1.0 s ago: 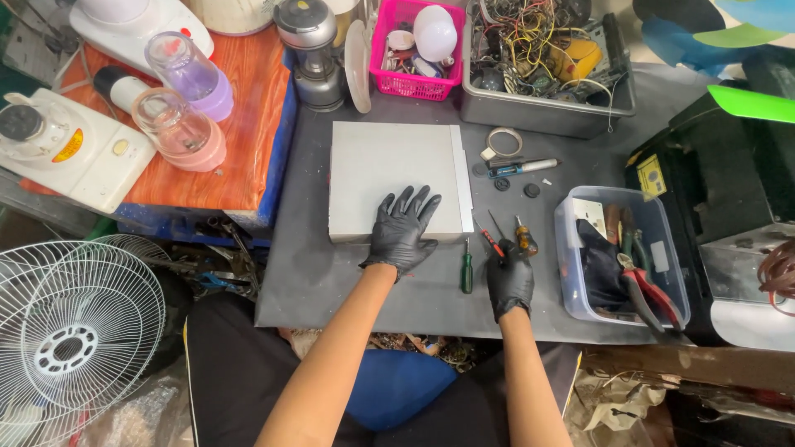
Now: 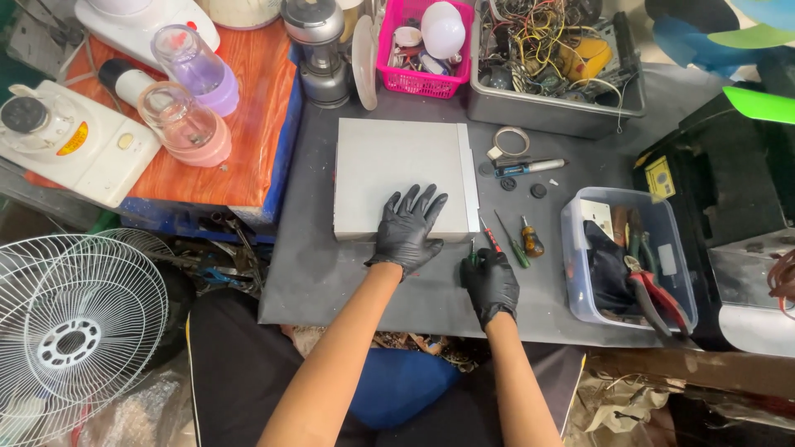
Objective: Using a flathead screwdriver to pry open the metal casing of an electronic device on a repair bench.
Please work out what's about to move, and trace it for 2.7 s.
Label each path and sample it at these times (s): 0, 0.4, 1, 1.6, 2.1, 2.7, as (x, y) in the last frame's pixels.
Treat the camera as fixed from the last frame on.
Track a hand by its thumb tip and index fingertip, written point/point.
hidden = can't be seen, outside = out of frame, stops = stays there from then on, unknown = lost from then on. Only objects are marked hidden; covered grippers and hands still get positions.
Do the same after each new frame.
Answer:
small red screwdriver: (491, 237) (489, 237) (506, 231) (560, 237) (606, 249) (571, 278)
right hand: (467, 261)/(480, 255) (496, 255)/(498, 240) (499, 250)/(505, 236) (547, 250)/(550, 241) (572, 270)/(585, 264) (566, 310)/(570, 292)

